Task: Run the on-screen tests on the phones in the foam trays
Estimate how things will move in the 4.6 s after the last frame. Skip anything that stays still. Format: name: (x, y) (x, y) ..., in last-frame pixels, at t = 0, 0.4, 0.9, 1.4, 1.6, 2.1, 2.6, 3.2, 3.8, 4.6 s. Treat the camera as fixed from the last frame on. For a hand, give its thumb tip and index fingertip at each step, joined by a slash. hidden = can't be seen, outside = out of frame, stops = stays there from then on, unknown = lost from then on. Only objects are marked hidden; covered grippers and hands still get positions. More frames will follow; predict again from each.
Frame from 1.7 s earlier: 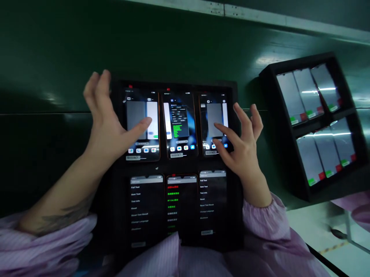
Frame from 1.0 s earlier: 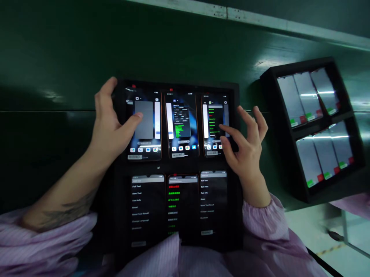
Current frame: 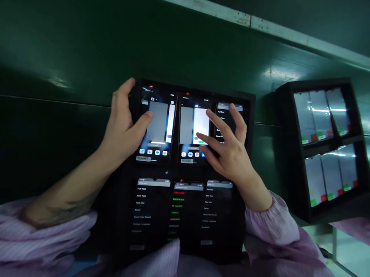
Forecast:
left hand: (152, 120)/(131, 81) (149, 119)/(131, 81) (144, 119)/(132, 81) (165, 133)/(129, 73) (159, 122)/(130, 75) (156, 125)/(129, 75) (145, 113)/(127, 71) (150, 123)/(132, 70) (146, 109)/(130, 71) (147, 106)/(132, 73)
right hand: (201, 144)/(197, 136) (195, 149)/(192, 136) (196, 150)/(193, 135) (201, 153)/(196, 134) (203, 154)/(196, 135) (207, 153)/(200, 134) (200, 130)/(200, 115) (201, 129)/(203, 116) (238, 125)/(227, 119) (235, 138)/(221, 132)

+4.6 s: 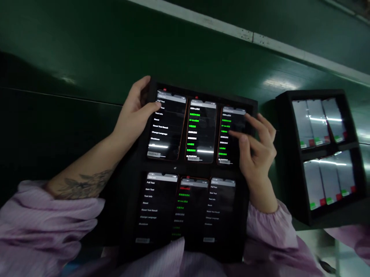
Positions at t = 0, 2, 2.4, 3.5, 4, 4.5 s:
black foam tray of phones: (193, 169) hidden (191, 170) (195, 158) (189, 119) (190, 119)
right hand: (241, 138)/(227, 132) (245, 156)/(231, 157) (243, 156)/(229, 158) (252, 176)/(248, 163) (224, 156)/(215, 145) (204, 161)/(193, 156)

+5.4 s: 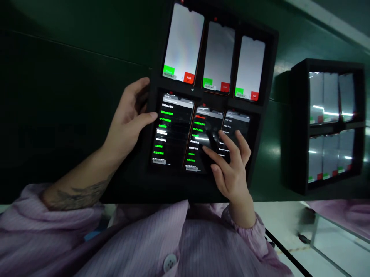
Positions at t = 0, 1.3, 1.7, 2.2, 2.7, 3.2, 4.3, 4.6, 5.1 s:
black foam tray of phones: (212, 100) (216, 101) (214, 98) (214, 98) (213, 99) (211, 100) (231, 128) (271, 142) (330, 176)
black foam tray of phones: (332, 129) (332, 129) (332, 129) (332, 129) (332, 129) (332, 129) (346, 146) outside outside
left hand: (157, 123)/(146, 79) (158, 128)/(147, 82) (160, 136)/(148, 76) (154, 150)/(153, 87) (150, 163)/(152, 92) (146, 154)/(151, 94) (192, 121)/(158, 83) (235, 146)/(209, 114) (286, 150)/(270, 123)
right hand: (212, 163)/(203, 149) (244, 151)/(241, 136) (250, 149)/(246, 134) (253, 151)/(247, 135) (256, 155)/(247, 139) (242, 169)/(230, 164) (306, 167)/(303, 173) (366, 175)/(348, 181) (321, 206)/(296, 198)

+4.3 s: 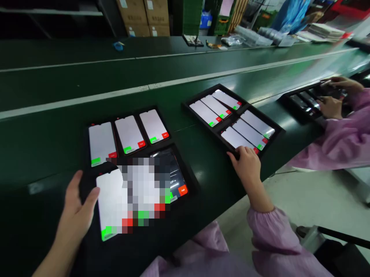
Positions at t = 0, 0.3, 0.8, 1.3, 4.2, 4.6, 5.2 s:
black foam tray of phones: (139, 165) (168, 157) (222, 150) (229, 120) stops
black foam tray of phones: (231, 123) (235, 116) (227, 134) (255, 113) stops
black foam tray of phones: hidden hidden hidden hidden (86, 171) (114, 163) (113, 166)
left hand: (103, 181)/(76, 170) (143, 177)/(128, 164) (175, 156)/(177, 141) (225, 128)/(222, 122) (99, 187)/(100, 164) (99, 192)/(90, 165) (98, 200)/(73, 178)
right hand: (229, 149)/(234, 154) (237, 135)/(242, 143) (218, 177)/(212, 182) (232, 155)/(226, 146) unknown

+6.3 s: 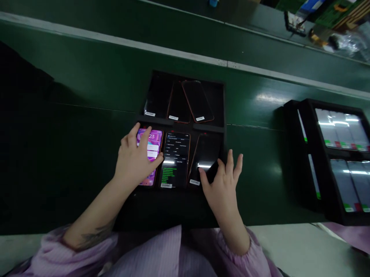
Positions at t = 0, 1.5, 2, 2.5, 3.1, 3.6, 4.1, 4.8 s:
left hand: (157, 148)/(149, 128) (147, 178)/(132, 144) (148, 168)/(131, 134) (143, 172)/(132, 139) (139, 160)/(131, 136) (142, 135)/(133, 124) stops
right hand: (200, 167)/(213, 157) (186, 187)/(180, 185) (187, 180)/(181, 174) (190, 187)/(182, 184) (211, 173)/(201, 167) (215, 170)/(210, 157) (216, 174)/(204, 171) (215, 173)/(203, 169)

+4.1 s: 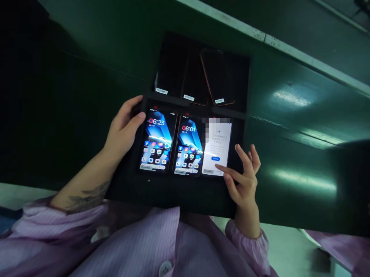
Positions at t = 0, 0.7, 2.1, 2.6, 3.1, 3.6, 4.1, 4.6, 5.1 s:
left hand: (149, 109)/(143, 97) (151, 109)/(142, 95) (151, 138)/(141, 96) (155, 160)/(141, 115) (149, 150)/(131, 104) (157, 138)/(136, 99) (164, 141)/(142, 96) (163, 137)/(139, 89) (148, 127)/(131, 86)
right hand: (226, 170)/(213, 164) (224, 169)/(212, 162) (192, 169)/(183, 165) (198, 170)/(188, 157) (190, 162)/(185, 152) (192, 156)/(189, 147) (195, 153)/(192, 143) (188, 153)/(186, 143) (191, 153)/(190, 144)

